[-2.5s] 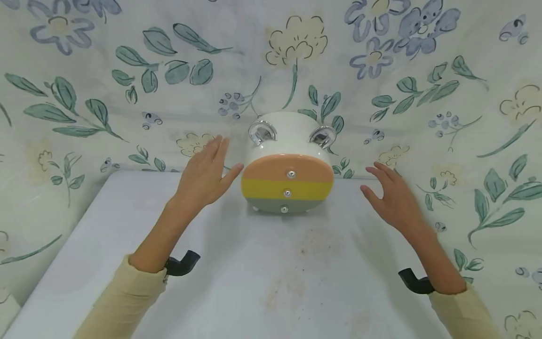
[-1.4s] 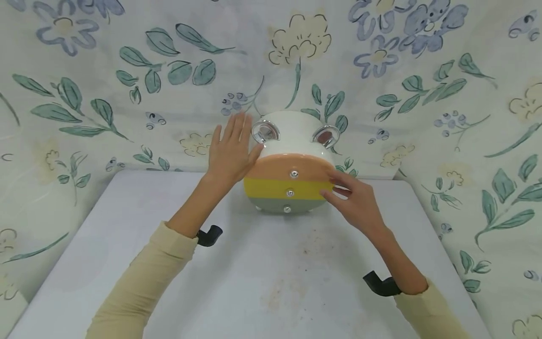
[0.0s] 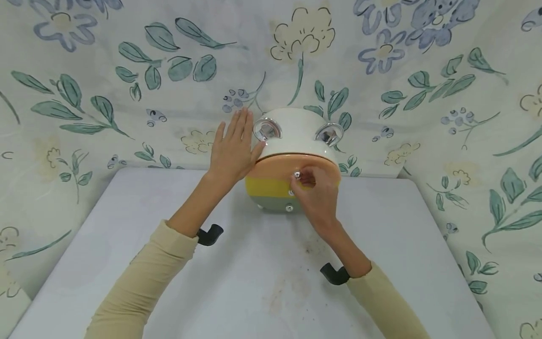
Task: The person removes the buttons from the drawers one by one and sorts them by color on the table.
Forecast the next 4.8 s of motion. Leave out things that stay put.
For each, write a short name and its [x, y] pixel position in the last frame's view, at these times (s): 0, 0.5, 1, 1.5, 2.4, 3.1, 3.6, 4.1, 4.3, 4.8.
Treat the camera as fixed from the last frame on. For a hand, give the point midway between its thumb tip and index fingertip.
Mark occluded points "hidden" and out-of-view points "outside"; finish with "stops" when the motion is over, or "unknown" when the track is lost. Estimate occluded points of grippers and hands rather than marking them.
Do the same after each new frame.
orange drawer: [293, 169] [295, 180] [298, 190] stops
pink button: hidden [317, 176] [317, 176] [317, 176] [317, 176] [319, 184] [322, 183] [351, 180] [367, 180] [378, 189]
right hand: [282, 175] [285, 194] [286, 212] [285, 222] [321, 187] [303, 184] [306, 182] [334, 177] [349, 177] [360, 185]

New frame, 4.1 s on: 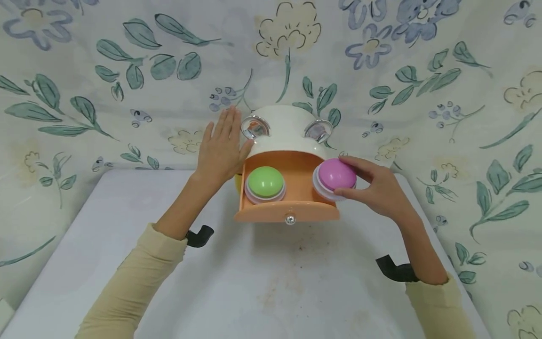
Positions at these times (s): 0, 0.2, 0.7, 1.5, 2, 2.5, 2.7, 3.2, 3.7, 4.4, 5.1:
pink button: [335, 178] [353, 177] [367, 186] [355, 197] stops
right hand: [323, 175] [338, 174] [350, 182] [341, 193] [339, 192] [340, 188] [340, 182] [326, 172] [287, 177] [256, 179] [256, 181]

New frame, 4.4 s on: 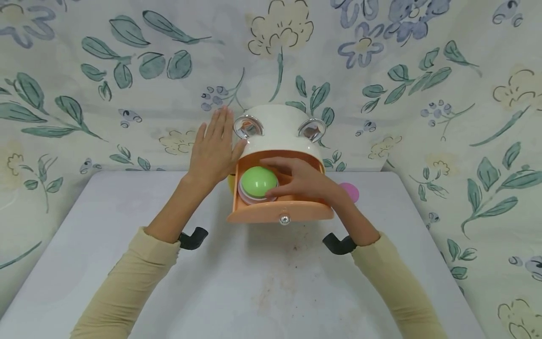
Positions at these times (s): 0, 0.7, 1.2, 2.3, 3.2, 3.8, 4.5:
green button: [258, 185] [263, 184] [287, 178] [370, 167] [380, 191] stops
right hand: [249, 179] [249, 181] [276, 175] [356, 164] [367, 187] stops

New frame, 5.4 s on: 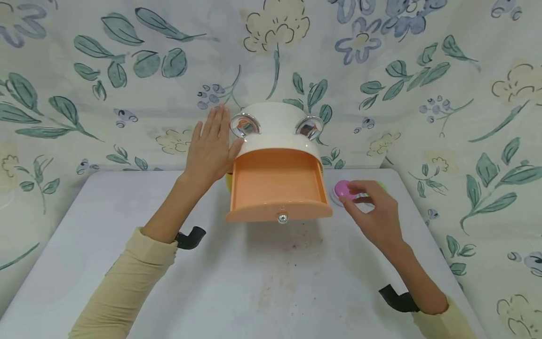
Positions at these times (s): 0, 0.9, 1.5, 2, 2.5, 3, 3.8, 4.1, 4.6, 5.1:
orange drawer: [279, 190] [279, 190] [279, 188] [277, 177] [276, 169] [275, 163] stops
right hand: [330, 193] [271, 224] [269, 215] [266, 193] [264, 177] [264, 170] [261, 190] [261, 189] [262, 194] [265, 209]

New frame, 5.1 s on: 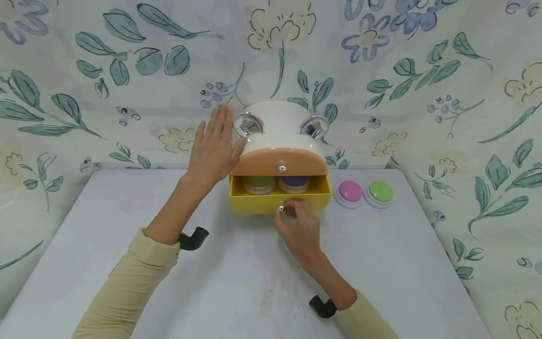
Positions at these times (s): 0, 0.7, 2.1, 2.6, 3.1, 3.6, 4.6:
yellow drawer: [279, 196] [281, 211] stops
blue button: [294, 183] [294, 183] [294, 183] [296, 206] [297, 205] [297, 205] [356, 181]
right hand: [268, 210] [270, 238] [303, 200] [286, 201] [282, 205] [283, 205] [343, 180]

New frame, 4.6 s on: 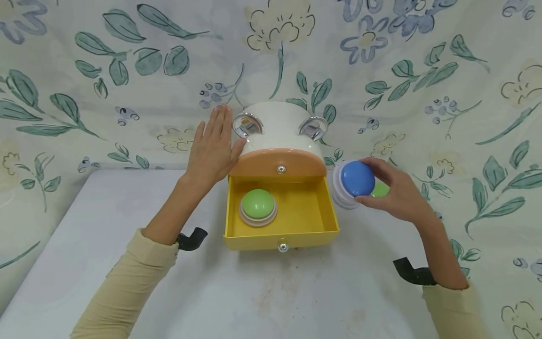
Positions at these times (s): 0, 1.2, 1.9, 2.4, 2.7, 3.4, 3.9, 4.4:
blue button: [355, 182] [415, 193] [407, 196] stops
right hand: [342, 180] [401, 189] [395, 194] [394, 192] [396, 191] [377, 167] [328, 180] [274, 199]

